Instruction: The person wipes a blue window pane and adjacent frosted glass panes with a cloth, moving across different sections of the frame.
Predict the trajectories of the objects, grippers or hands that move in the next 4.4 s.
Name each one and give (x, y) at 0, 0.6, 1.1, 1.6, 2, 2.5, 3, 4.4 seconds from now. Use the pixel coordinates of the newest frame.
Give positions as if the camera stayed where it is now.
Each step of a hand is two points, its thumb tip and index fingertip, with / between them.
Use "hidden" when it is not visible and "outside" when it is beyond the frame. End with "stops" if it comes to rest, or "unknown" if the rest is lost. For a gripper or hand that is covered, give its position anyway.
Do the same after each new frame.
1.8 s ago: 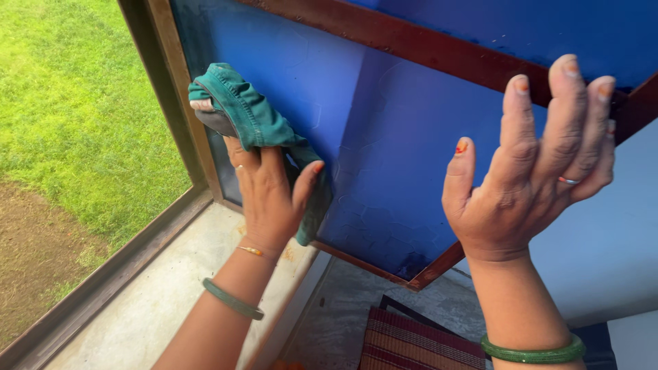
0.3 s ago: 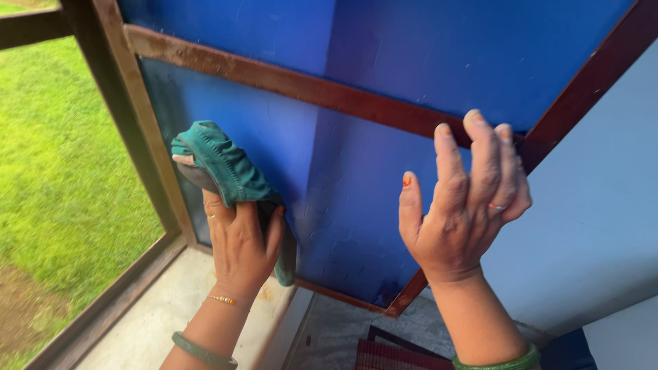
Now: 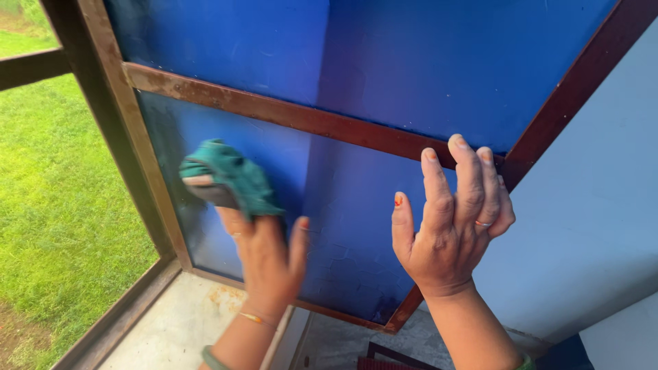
teal cloth: (228, 181) (350, 242) (207, 203) (330, 199) (322, 237) (209, 252) (291, 270) (195, 128)
left hand: (304, 223)/(268, 189) (349, 289)/(361, 263) (259, 234)/(230, 205) (372, 254)/(360, 214) (320, 281)/(327, 261) (253, 259)/(221, 246) (349, 313)/(317, 275) (260, 169)/(197, 122)

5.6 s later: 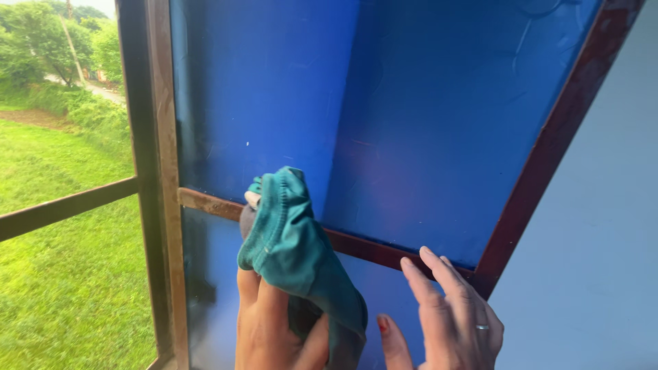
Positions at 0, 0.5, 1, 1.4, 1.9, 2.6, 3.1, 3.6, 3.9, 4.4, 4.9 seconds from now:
teal cloth: (293, 252) (385, 254) (474, 170) (443, 86) (421, 66) (369, 121) (467, 118) outside outside (196, 5) (233, 43)
left hand: (343, 300)/(298, 229) (407, 294)/(389, 212) (324, 220)/(329, 163) (327, 183)/(291, 108) (331, 184)/(293, 111) (332, 187)/(299, 117) (333, 188)/(297, 115) (329, 188)/(292, 119) (308, 175)/(252, 120) (305, 174)/(257, 127) (279, 172)/(268, 137)
right hand: (388, 317)/(412, 267) (378, 315)/(418, 221) (446, 201)/(492, 115) (414, 105)/(446, 1) (375, 101)/outside (337, 160)/(337, 81) (426, 148)/(464, 68) (365, 36)/outside (266, 31)/outside (180, 85)/outside (230, 106)/(199, 60)

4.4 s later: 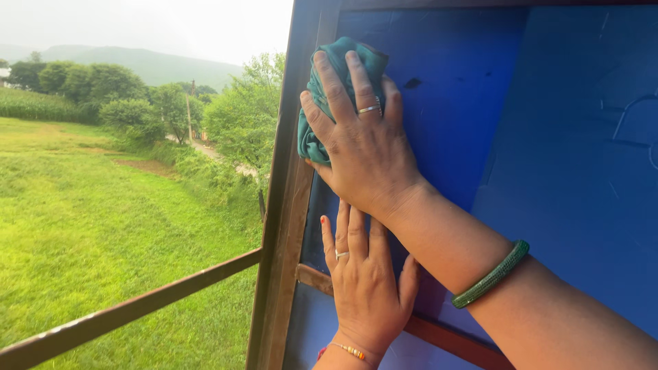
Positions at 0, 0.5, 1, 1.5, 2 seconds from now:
teal cloth: (337, 98) (364, 128) (458, 113) (425, 173) (585, 226)
left hand: (415, 252)/(375, 202) (387, 245)/(383, 211) (383, 242)/(381, 211) (381, 238)/(377, 227) (391, 244)/(375, 197)
right hand: (309, 158)/(307, 92) (351, 179)/(334, 141) (442, 147)/(453, 94) (391, 226)/(384, 175) (542, 252)/(582, 185)

